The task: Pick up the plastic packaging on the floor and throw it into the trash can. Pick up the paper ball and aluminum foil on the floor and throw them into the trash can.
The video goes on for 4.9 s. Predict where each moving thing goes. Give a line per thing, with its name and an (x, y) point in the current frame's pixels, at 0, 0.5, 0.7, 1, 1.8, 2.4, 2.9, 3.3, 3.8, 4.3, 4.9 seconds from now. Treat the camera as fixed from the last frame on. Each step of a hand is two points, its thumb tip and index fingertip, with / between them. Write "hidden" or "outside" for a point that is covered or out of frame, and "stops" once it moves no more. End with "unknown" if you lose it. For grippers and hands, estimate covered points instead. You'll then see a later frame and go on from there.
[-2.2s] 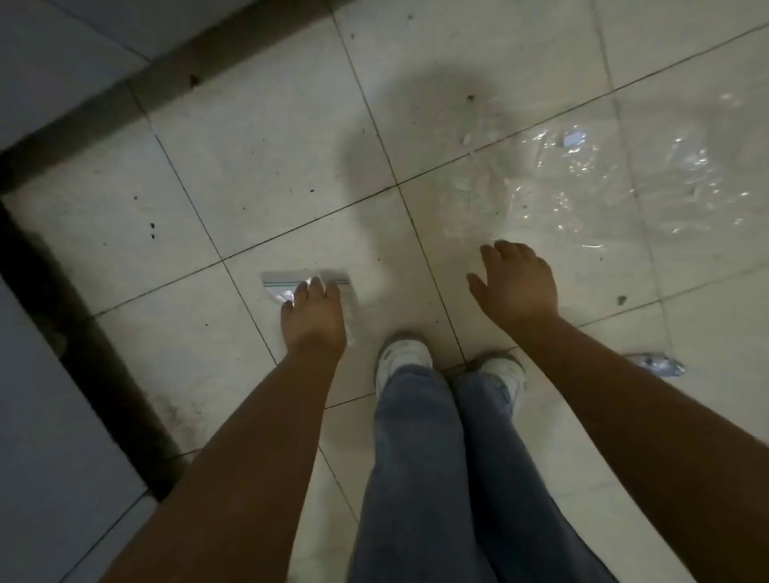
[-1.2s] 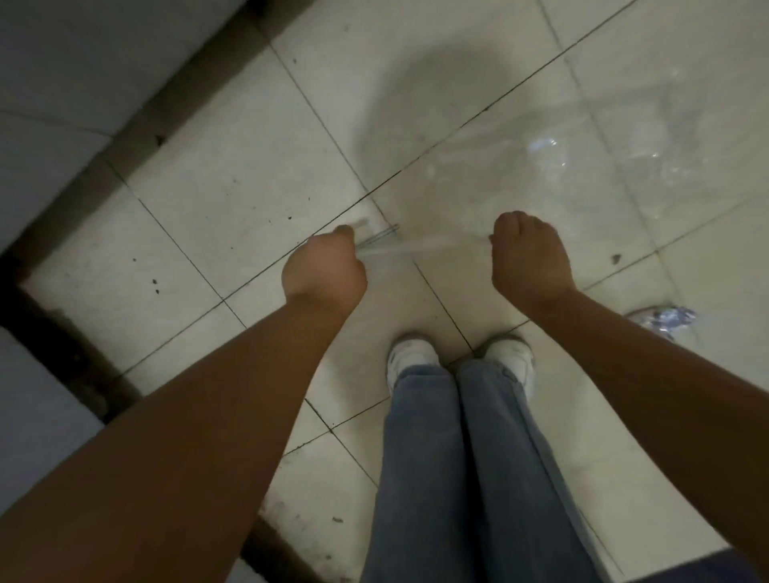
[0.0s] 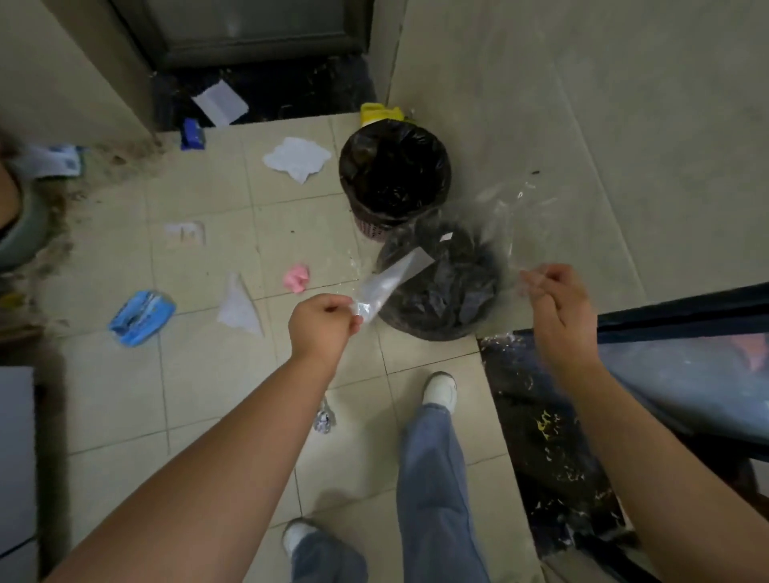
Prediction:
small clear zip bag: (389, 284) (460, 235) (443, 261) (418, 278) (408, 280) (408, 280) hidden hidden hidden hidden hidden
large clear plastic wrapping: (481, 246) (518, 226) (475, 261) (438, 279) (434, 285) stops
triangular folded white paper: (238, 308) (238, 308) (238, 308) (238, 308) (238, 308) (238, 308) (238, 308) (238, 308) (237, 304) (258, 303) (400, 244)
crumpled aluminum foil: (323, 417) (323, 417) (323, 417) (323, 417) (323, 417) (323, 417) (323, 417) (323, 417) (306, 391) (290, 360) (411, 297)
left hand: (340, 313)/(354, 305) (441, 255)/(434, 254) (424, 276)/(421, 274) (406, 291)/(401, 293) (403, 255)/(398, 231) (185, 297)/(180, 258) (161, 351)/(171, 319) (235, 340)/(243, 321) (249, 327)/(255, 322) (259, 319)/(260, 320) (361, 236)/(365, 240)
right hand: (531, 279)/(520, 280) (524, 250)/(521, 251) (479, 274)/(473, 278) (433, 298)/(429, 298) (432, 258)/(436, 236) (246, 294)/(266, 259) (239, 373)/(262, 353) (297, 395)/(317, 379) (303, 384)/(313, 381) (291, 350)/(303, 344) (402, 288)/(416, 285)

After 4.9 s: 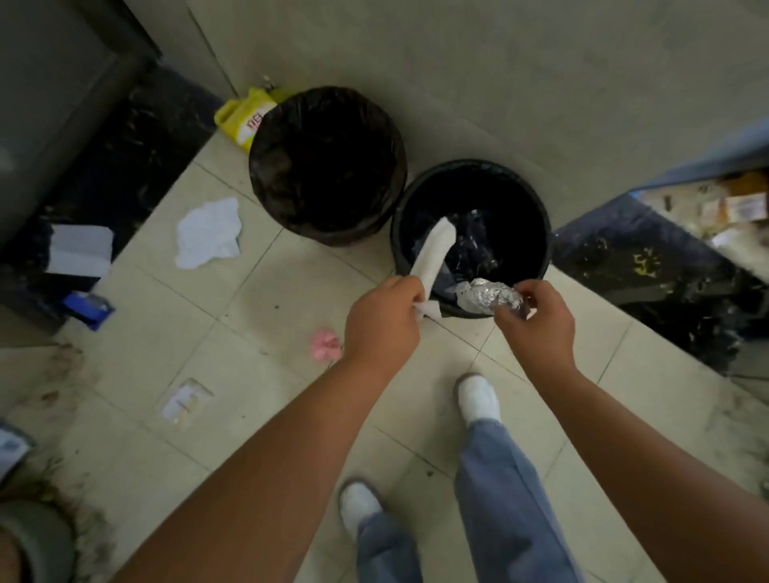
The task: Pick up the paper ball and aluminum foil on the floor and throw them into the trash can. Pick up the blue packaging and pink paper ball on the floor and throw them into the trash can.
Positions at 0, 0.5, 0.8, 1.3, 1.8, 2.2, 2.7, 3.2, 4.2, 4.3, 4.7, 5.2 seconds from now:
crumpled aluminum foil: (490, 297) (515, 246) (437, 242) (437, 242) hidden hidden hidden hidden hidden hidden hidden hidden
light blue tissue packaging: (228, 503) (228, 503) (228, 503) (228, 503) (228, 503) (228, 503) (234, 481) (273, 381) (408, 248) (437, 230) (440, 215) (440, 215)
crumpled pink paper: (326, 346) (326, 346) (326, 346) (326, 346) (326, 346) (326, 346) (326, 346) (320, 353) (476, 240) (510, 222) (474, 209) (462, 198)
left hand: (406, 300)/(413, 299) (453, 294)/(455, 284) (403, 291)/(393, 263) (250, 404)/(213, 383) outside/(96, 571) (201, 551)/(177, 548) (215, 528)/(222, 525) (239, 412)/(229, 398) (359, 260)/(342, 234) (401, 237)/(380, 216) (407, 247)/(376, 218) (335, 262)/(302, 236)
right hand: (495, 309)/(506, 291) (535, 235)/(531, 226) (477, 252)/(477, 222) (335, 309)/(328, 270) (156, 517)/(144, 465) (196, 508)/(184, 477) (254, 467)/(249, 443) (320, 354)/(321, 336) (508, 250)/(502, 249) (542, 235)/(535, 235) (501, 212)/(495, 219) (408, 243)/(411, 212)

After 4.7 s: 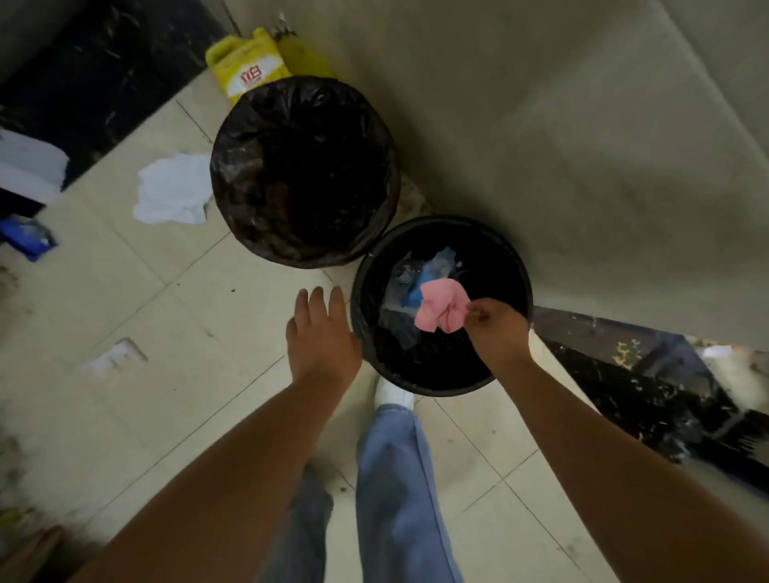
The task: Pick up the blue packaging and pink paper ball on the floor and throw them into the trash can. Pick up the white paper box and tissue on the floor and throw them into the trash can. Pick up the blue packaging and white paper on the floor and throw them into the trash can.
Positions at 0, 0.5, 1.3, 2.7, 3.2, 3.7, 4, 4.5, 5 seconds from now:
crumpled pink paper: (442, 305) (427, 299) hidden hidden hidden hidden hidden hidden hidden
flat white paper box: (117, 361) (117, 361) (117, 361) (118, 267) (122, 264) (288, 271) (424, 289) (403, 312) (403, 312)
wrinkled white tissue: (173, 189) (173, 189) (173, 189) (183, 176) (192, 254) (367, 319) (487, 312) (446, 298) (446, 298)
left hand: (354, 326)/(329, 280) (252, 341)/(225, 295) outside (114, 289)/(113, 284) (98, 282)/(97, 285) (234, 303)/(234, 305) (420, 309)/(420, 308) (343, 287)/(348, 262) (62, 222)/(48, 183)
right hand: (473, 315)/(466, 315) (349, 331)/(370, 288) outside (181, 214)/(166, 187) (182, 264)/(185, 265) (359, 349)/(362, 344) (464, 356)/(470, 343) (399, 316)/(419, 287) (88, 198)/(108, 153)

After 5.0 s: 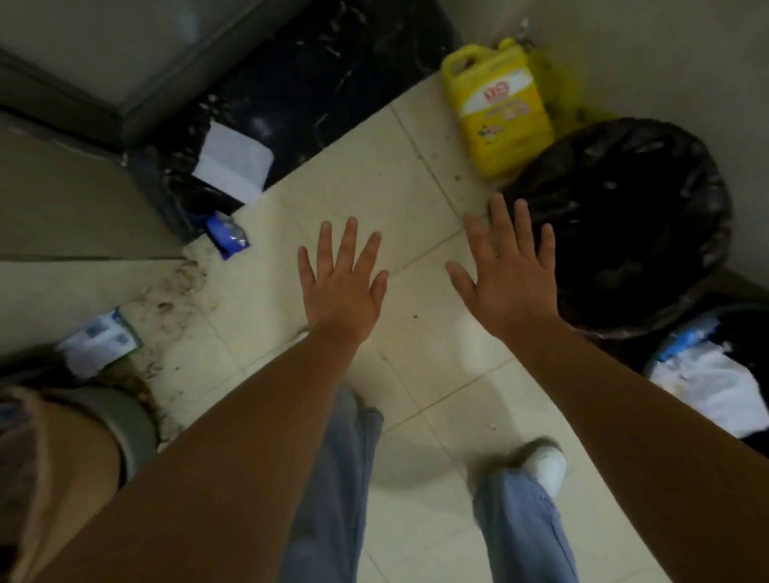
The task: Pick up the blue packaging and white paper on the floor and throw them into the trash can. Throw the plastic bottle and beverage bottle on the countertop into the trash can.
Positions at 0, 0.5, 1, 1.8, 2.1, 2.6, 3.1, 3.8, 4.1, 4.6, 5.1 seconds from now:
dark blue foil wrapper: (226, 234) (226, 234) (231, 227) (221, 215) (278, 147) (719, 332) (754, 386) hidden hidden hidden hidden
rectangular white paper sheet: (233, 162) (233, 162) (233, 164) (229, 173) (313, 136) outside outside outside stops
left hand: (382, 269)/(371, 224) (204, 269)/(187, 269) (225, 224)/(207, 218) (179, 199)/(176, 190) (233, 102)/(235, 89) (742, 331)/outside outside outside unknown
right hand: (450, 259)/(469, 207) (263, 215)/(270, 191) (252, 202)/(255, 178) (249, 168)/(257, 170) (353, 136)/(363, 144) outside outside outside unknown

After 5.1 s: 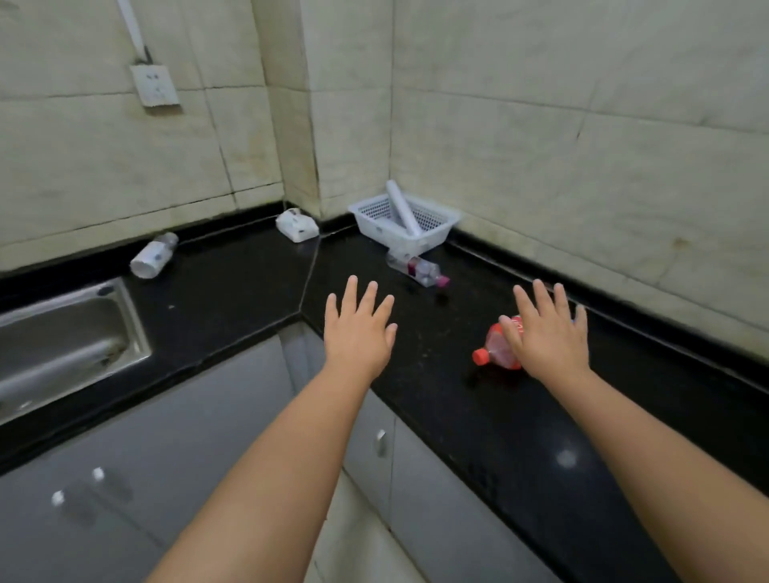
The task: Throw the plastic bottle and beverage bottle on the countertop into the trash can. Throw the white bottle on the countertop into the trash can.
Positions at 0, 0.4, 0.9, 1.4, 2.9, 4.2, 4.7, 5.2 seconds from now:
large bottle with red and blue label: (509, 343) (509, 343) (505, 324) (512, 320) hidden hidden hidden hidden
left hand: (394, 319)/(389, 286) (427, 278)/(429, 262) (431, 283)/(442, 270) (467, 271)/(475, 272) unknown
right hand: (501, 319)/(517, 288) (525, 315)/(551, 309) (480, 315)/(510, 297) (488, 321)/(532, 308) unknown

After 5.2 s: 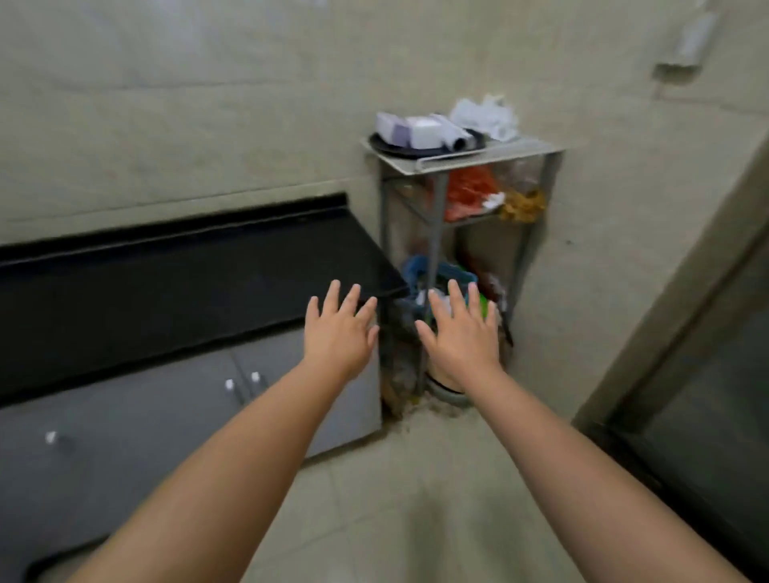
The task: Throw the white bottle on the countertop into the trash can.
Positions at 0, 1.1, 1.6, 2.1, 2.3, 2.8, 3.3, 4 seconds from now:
white bottle with orange V: hidden outside outside outside outside outside (478, 403) outside
right hand: (416, 320)/(430, 287) outside outside outside outside (45, 294)/(57, 284) (509, 424)/(527, 419) outside

